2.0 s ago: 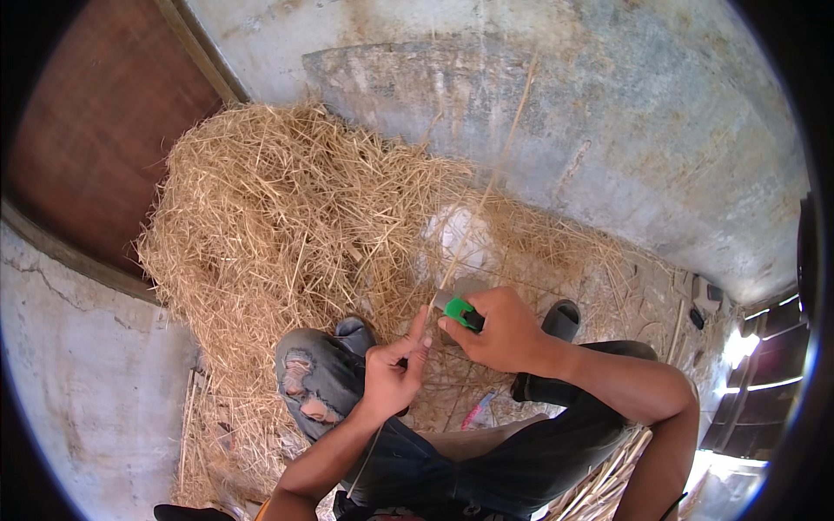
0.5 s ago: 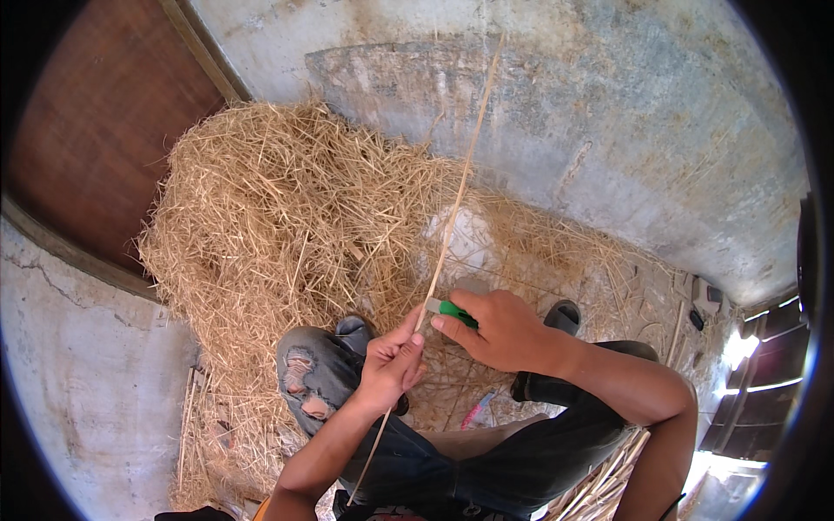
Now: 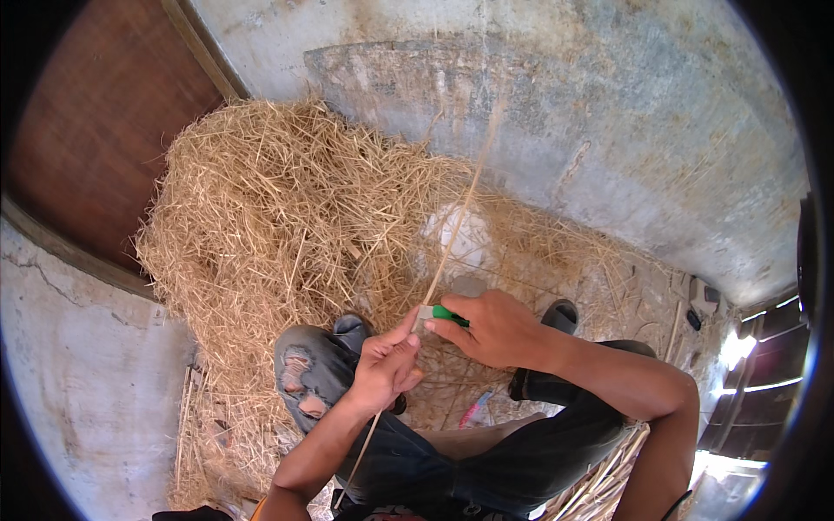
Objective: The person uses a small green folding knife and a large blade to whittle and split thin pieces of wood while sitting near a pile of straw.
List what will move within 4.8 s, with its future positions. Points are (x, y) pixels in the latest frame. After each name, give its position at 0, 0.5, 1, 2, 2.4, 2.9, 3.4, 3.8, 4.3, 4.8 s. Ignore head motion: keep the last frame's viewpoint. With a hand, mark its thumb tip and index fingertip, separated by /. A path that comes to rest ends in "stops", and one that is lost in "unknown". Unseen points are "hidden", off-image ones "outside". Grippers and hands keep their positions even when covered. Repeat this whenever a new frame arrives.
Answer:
green utility knife: (448, 314) (464, 301) (451, 300) (482, 272) (494, 261) (592, 180) (606, 174) (617, 169) (570, 170) (597, 163)
thin bamboo strip: (434, 284) (429, 271) (436, 279) (462, 307) (450, 292) (477, 305) (466, 362) (430, 306) (428, 317) (451, 330)
left hand: (413, 337)/(422, 305) (406, 340)/(416, 308) (412, 341)/(425, 310) (408, 376)/(427, 350) (408, 362)/(425, 334) (406, 387)/(423, 359) (384, 419)/(404, 399) (358, 422)/(374, 394) (358, 442)/(372, 419) (361, 447)/(376, 422)
right hand: (434, 329)/(460, 323) (448, 311)/(474, 303) (438, 314)/(456, 306) (632, 165)/(622, 183) (483, 268)/(500, 268) (580, 174)/(589, 188) (631, 156)/(625, 163) (614, 125)/(600, 141) (547, 178)/(547, 142) (571, 146)/(567, 150)

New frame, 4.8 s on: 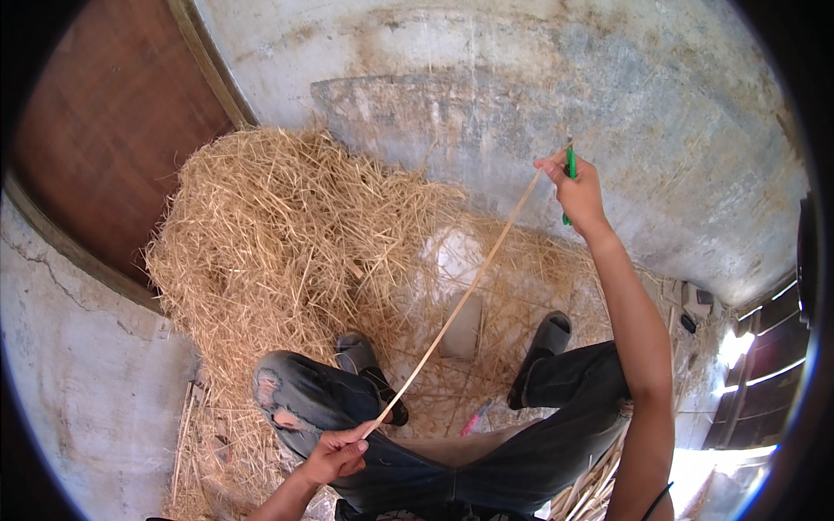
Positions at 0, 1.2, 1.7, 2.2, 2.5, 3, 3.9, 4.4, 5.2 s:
green utility knife: (571, 176) (523, 232) (544, 214) (439, 301) (453, 252) (473, 229) (500, 233) (539, 213) (446, 293)
thin bamboo strip: (446, 327) (439, 342) (441, 308) (414, 303) (409, 313) (415, 324) (424, 324) (425, 325) (395, 367)
left hand: (363, 444)/(377, 421) (419, 406)/(426, 375) (435, 325)/(449, 304) (414, 317)/(423, 292) (408, 325)/(417, 304) (412, 335)/(422, 312) (420, 343)/(427, 321) (420, 342)/(431, 322) (422, 314)/(424, 288)
right hand: (547, 163)/(543, 167) (483, 219)/(482, 226) (513, 190)/(511, 197) (427, 312)/(447, 306) (438, 258)/(456, 264) (462, 232)/(475, 240) (489, 230)/(482, 224) (511, 192)/(508, 200) (436, 299)/(450, 299)

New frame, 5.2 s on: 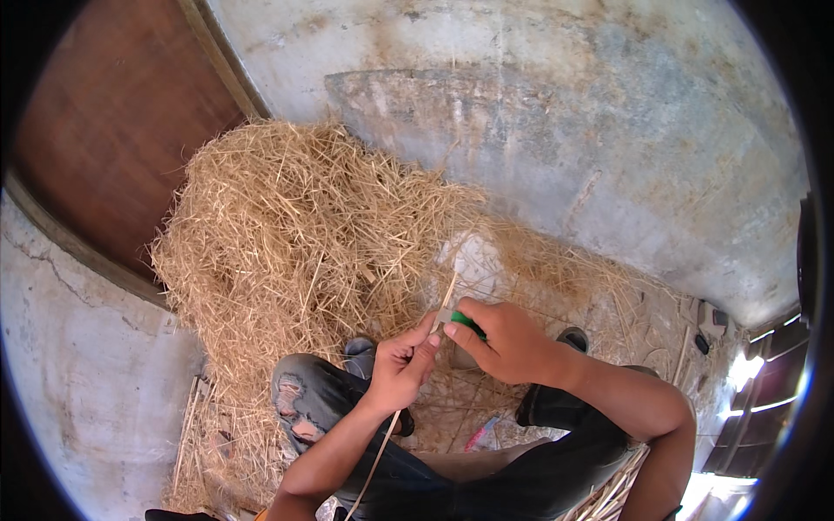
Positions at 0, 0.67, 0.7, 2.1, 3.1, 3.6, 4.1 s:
green utility knife: (464, 322) hidden hidden (463, 322) (497, 297) (572, 248) (509, 293)
thin bamboo strip: (404, 395) (395, 401) (402, 408) (386, 397) (402, 405) (438, 373) (425, 383)
left hand: (437, 341)/(441, 310) (439, 350)/(448, 320) (440, 358)/(449, 328) (411, 347)/(432, 325) (434, 359)/(449, 338) (445, 380)/(460, 360) (445, 372)/(450, 337)
right hand: (453, 330)/(468, 327) (489, 249)/(503, 254) (523, 221)/(530, 231) (462, 329)/(469, 320) (467, 284)/(475, 291) (548, 215)/(545, 224) (482, 297)/(504, 311)

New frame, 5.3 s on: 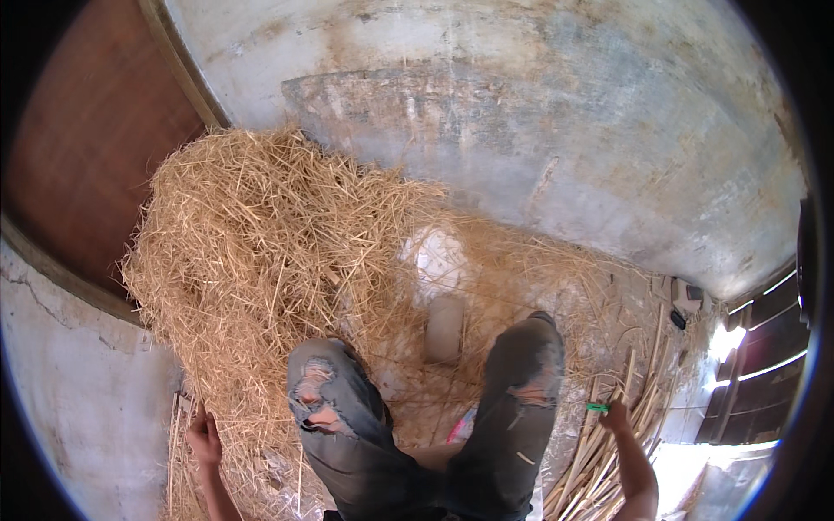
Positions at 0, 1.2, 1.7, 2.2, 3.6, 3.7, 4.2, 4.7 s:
green utility knife: hidden (620, 426) (737, 373) (667, 192) (586, 214) (585, 216) (545, 244) (508, 268)
wide bamboo slat: hidden hidden (725, 364) (658, 153) (504, 237) (494, 231) (431, 250) (365, 283)
left hand: (210, 414)/(199, 399) (261, 397)/(256, 377) (253, 369)/(256, 345) (282, 321)/(273, 286) (380, 330)/(379, 300) (355, 312)/(355, 289) (320, 307)/(327, 287) (280, 310)/(286, 296)
right hand: (601, 416)/(612, 406) (627, 429)/(630, 432) (737, 363)/(744, 372) (659, 156)/(663, 144) (583, 166)/(582, 170) (581, 169)/(581, 173) (522, 200)/(523, 208) (475, 262)/(475, 258)

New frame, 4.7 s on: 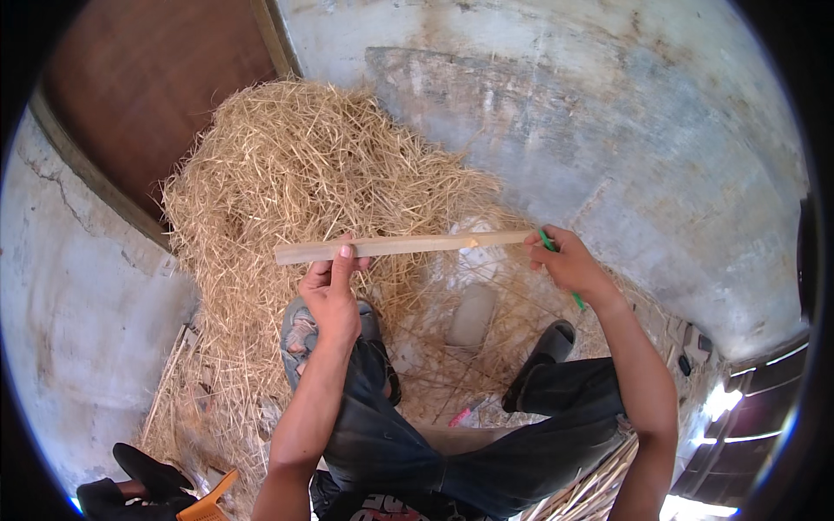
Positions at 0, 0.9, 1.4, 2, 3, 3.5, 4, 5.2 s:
green utility knife: (558, 260) (538, 250) (534, 233) (534, 227) (591, 228) (540, 229) (519, 243) (735, 220)
wide bamboo slat: (430, 242) (432, 254) (470, 255) (468, 253) (484, 252) (468, 251) (481, 252) (669, 222)
left hand: (343, 248)/(349, 239) (410, 218)/(414, 207) (475, 235)/(473, 227) (473, 236)/(475, 222) (478, 237)/(480, 224) (465, 237)/(464, 223) (452, 225)/(459, 228) (410, 219)/(404, 196)
right hand: (530, 248)/(530, 245) (526, 250)/(524, 240) (527, 234)/(518, 219) (507, 230)/(514, 218) (561, 211)/(570, 215) (504, 232)/(509, 211) (489, 240)/(500, 241) (716, 199)/(721, 190)

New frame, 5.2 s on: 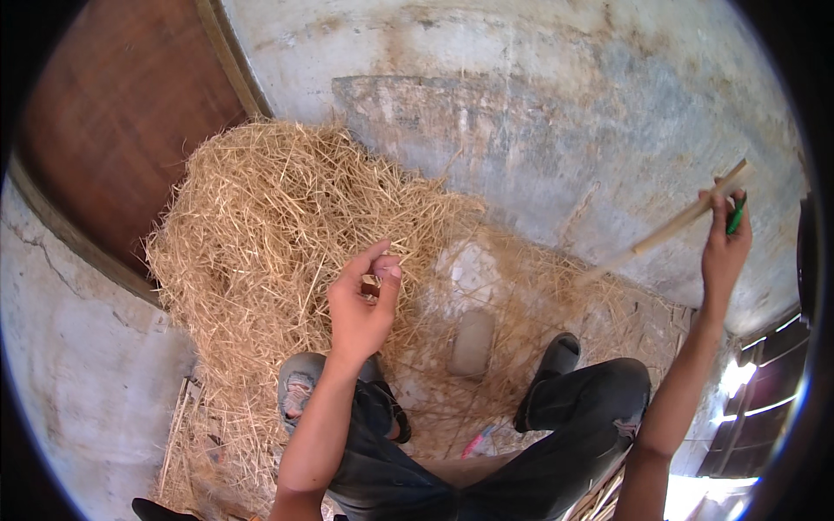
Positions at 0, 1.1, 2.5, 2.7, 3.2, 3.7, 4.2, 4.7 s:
green utility knife: (735, 216) hidden (719, 298) (695, 253) (550, 230) (610, 211) (547, 236) (518, 234)
wide bamboo slat: hidden hidden (717, 285) (684, 226) (527, 212) (493, 258) (453, 251) (473, 257)
left hand: (396, 270)/(386, 245) (429, 284)/(423, 262) (422, 285)/(420, 263) (431, 293)/(430, 271) (484, 327)/(479, 292) (465, 329)/(476, 309) (434, 288)/(464, 276) (450, 289)/(484, 286)
right hand: (714, 198)/(718, 186) (585, 460)/(598, 451) (708, 295)/(723, 270) (673, 246)/(688, 213) (514, 207)/(517, 192) (593, 178)/(584, 177) (535, 246)/(535, 240) (489, 236)/(490, 241)

